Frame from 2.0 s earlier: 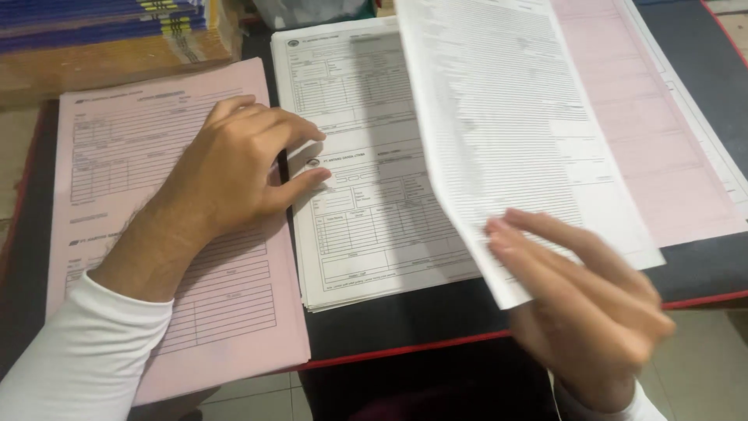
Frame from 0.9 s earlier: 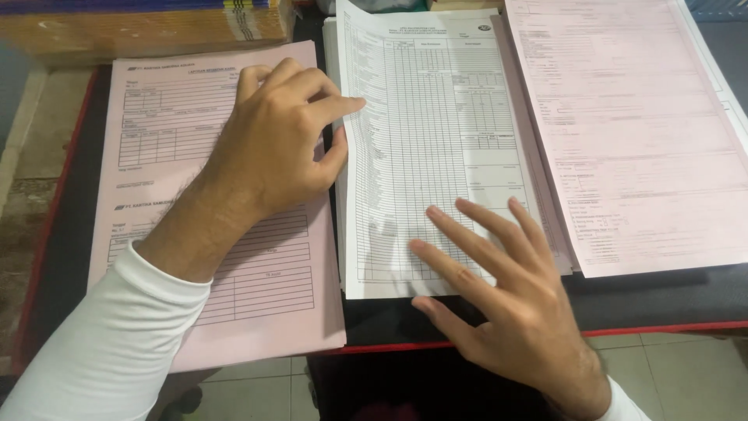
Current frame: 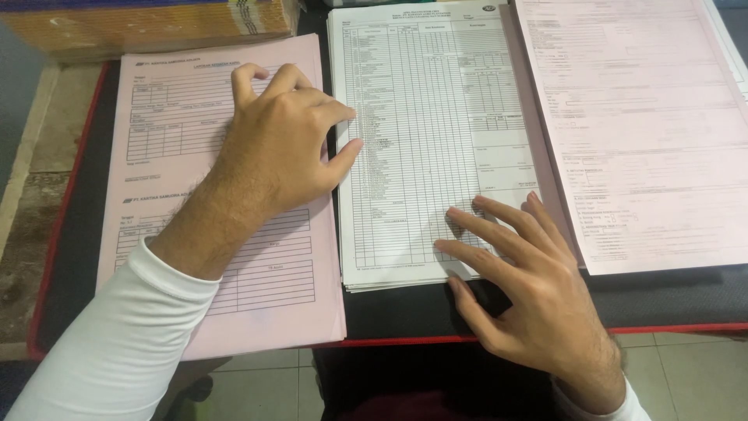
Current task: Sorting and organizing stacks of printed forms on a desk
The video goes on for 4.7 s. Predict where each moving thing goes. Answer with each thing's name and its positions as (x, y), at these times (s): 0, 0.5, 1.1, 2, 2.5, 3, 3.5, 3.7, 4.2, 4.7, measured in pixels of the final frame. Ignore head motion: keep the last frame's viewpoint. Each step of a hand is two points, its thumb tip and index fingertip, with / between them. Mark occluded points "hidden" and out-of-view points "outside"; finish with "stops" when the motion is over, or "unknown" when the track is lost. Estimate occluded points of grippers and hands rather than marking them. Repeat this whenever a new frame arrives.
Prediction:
pink faintly printed form: (646, 129) (646, 129) (639, 129) (426, 159) (245, 207) (225, 193) (233, 189) (234, 192) (239, 189) (240, 155)
left hand: (360, 147)/(350, 121) (409, 153)/(391, 126) (554, 232)/(581, 253) (333, 258)/(339, 257) (114, 328)/(131, 329) (107, 347)/(121, 341) (160, 362)/(129, 313) (157, 356)/(135, 315) (162, 349)/(134, 307) (231, 326)/(175, 260)
right hand: (451, 277)/(437, 248) (442, 279)/(424, 239) (424, 312)/(447, 266) (438, 289)/(447, 224) (462, 271)/(448, 239) stops

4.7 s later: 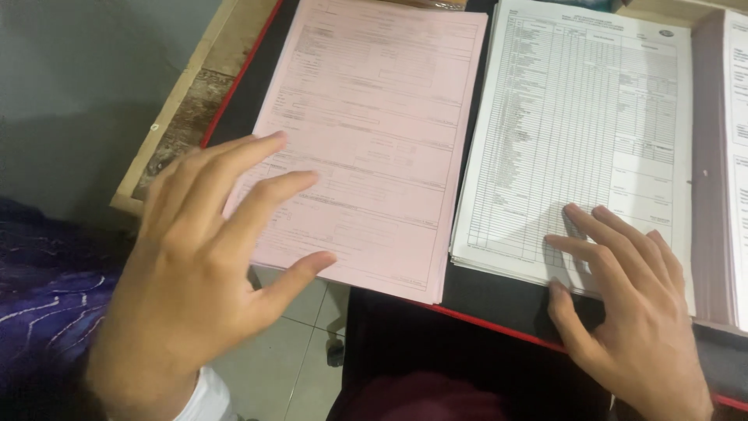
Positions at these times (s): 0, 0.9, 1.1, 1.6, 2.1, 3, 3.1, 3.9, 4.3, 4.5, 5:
white four-panel form: (737, 164) (737, 164) (737, 164) (737, 164) outside (571, 161) (553, 150) (557, 134) (560, 130) (562, 129) (572, 126)
left hand: (330, 258)/(307, 181) (592, 142)/(578, 143) (577, 168)/(590, 139) (576, 188)/(598, 148) (574, 189)/(599, 145) (569, 60)/outside (536, 57)/outside (554, 89)/(526, 33) (535, 98)/(512, 47) (530, 97)/(507, 44) (533, 103)/(503, 52)
right hand: (554, 285)/(550, 247) (547, 282)/(549, 236) (554, 278)/(555, 232) outside outside (597, 268)/(598, 254) (580, 268)/(585, 254) (567, 280)/(575, 242) (540, 282)/(567, 230) (546, 279)/(571, 227) (575, 277)/(595, 235)

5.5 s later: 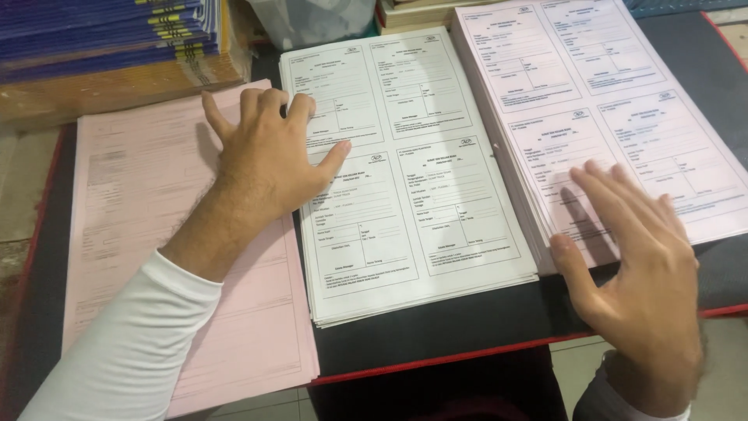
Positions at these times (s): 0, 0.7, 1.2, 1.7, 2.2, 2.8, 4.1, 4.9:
pink four-panel form: (596, 108) (609, 109) (596, 121) (441, 154) (285, 174) (144, 239) (144, 234) (150, 234)
left hand: (347, 146)/(309, 113) (345, 148)/(313, 110) (348, 144)/(309, 101) (363, 117)/(375, 99) (198, 122)/(212, 90) (54, 208)/(40, 102) (85, 162)/(58, 170) (93, 159)/(60, 167)
right hand: (554, 240)/(573, 172) (616, 227)/(609, 174) (627, 226)/(596, 213) (425, 280)/(413, 281) (391, 281)/(367, 272) (237, 374)/(228, 354) (232, 376)/(190, 340) (214, 396)/(192, 343)

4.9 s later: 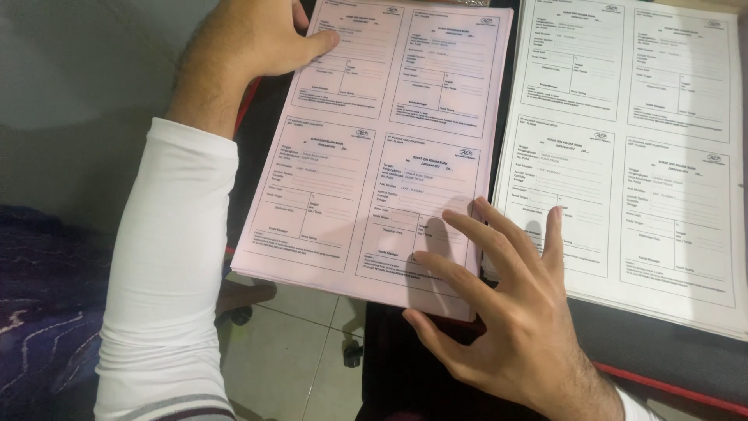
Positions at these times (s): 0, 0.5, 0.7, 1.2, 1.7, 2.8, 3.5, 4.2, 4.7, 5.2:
pink four-panel form: (382, 138) (380, 140) (378, 139) (379, 141) (395, 122) stops
white two-table form: outside outside outside outside outside outside outside (654, 103) (604, 115) (598, 109)
left hand: (337, 45)/(305, 41) (362, 43)/(337, 3) (372, 68)/(359, 12) (387, 80)/(361, 13) (387, 75)/outside (360, 35)/outside (558, 28)/(517, 36) (553, 71)/outside (528, 39)/(544, 48) (540, 59)/(530, 41)
right hand: (407, 315)/(419, 260) (400, 312)/(417, 264) (400, 311)/(418, 266) (404, 311)/(426, 271) (438, 313)/(468, 329) outside outside (703, 197)/(714, 179) (658, 241)/(679, 217) (621, 251)/(641, 223)

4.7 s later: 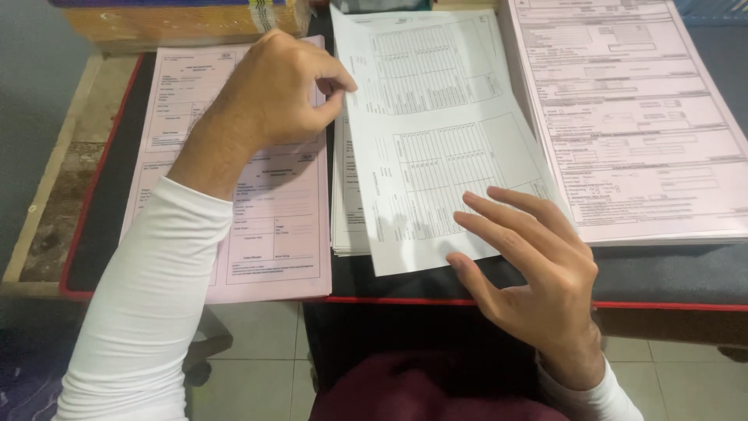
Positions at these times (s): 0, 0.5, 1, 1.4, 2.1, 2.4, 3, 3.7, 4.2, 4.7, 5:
white two-table form: (444, 129) (431, 128) (426, 128) (429, 128) (426, 123) (426, 124) (466, 114) stops
pink form with dark section bars: (625, 105) (625, 105) (625, 105) (625, 105) (625, 105) (625, 105) (625, 105) (655, 98) (633, 96) (391, 121) (342, 144)
left hand: (337, 93)/(354, 97) (357, 104)/(347, 91) (352, 107)/(348, 89) (362, 122)/(357, 75) (365, 127)/(356, 86) (365, 123)/(351, 84) (366, 128)/(359, 94) (362, 131)/(357, 92) (374, 112)/(375, 38) (323, 80)/(342, 52) (260, 76)/(287, 46)
right hand: (450, 244)/(459, 222) (442, 254)/(447, 228) (442, 259)/(443, 226) (442, 259)/(439, 226) (442, 256)/(438, 221) (441, 259)/(439, 221) (476, 247)/(468, 240) (607, 203)/(604, 171) (623, 189)/(594, 163) (355, 259)/(342, 224) (416, 259)/(404, 170)

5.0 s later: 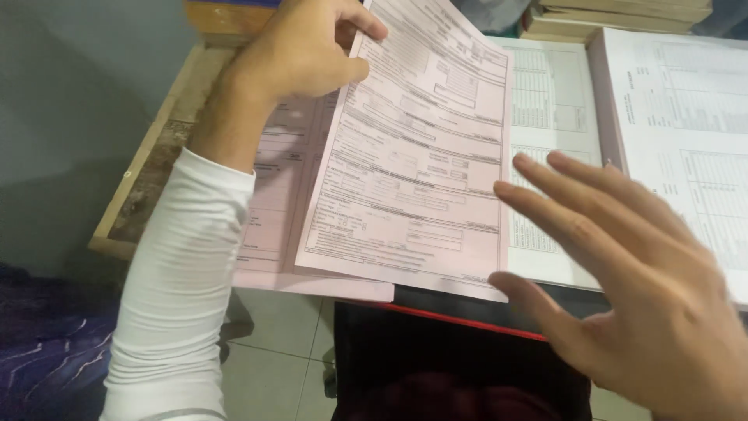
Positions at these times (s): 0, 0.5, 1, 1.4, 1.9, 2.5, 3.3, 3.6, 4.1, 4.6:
pink form with dark section bars: (415, 146) (357, 163) (354, 159) (354, 155) (349, 151) (338, 151) (338, 176) stops
white two-table form: (690, 146) (690, 146) (690, 146) (690, 146) (690, 146) (690, 146) (690, 146) (690, 146) (690, 146) (711, 151)
left hand: (352, 68)/(382, 41) (321, 80)/(319, 76) (315, 70)/(280, 53) (323, 70)/(292, 35) (312, 67)/(289, 27) (306, 76)/(292, 43) (549, 94)/(517, 107) (528, 104)/(504, 111) (520, 140)/(505, 139) (517, 147)/(507, 138)
right hand: (490, 281)/(501, 188) (462, 283)/(440, 204) (423, 247)/(420, 174) (420, 296)/(410, 189) (417, 307)/(401, 195) (424, 274)/(413, 184) (710, 201)/(725, 110) (692, 289)/(682, 117) (676, 288)/(665, 132) (684, 292)/(658, 139)

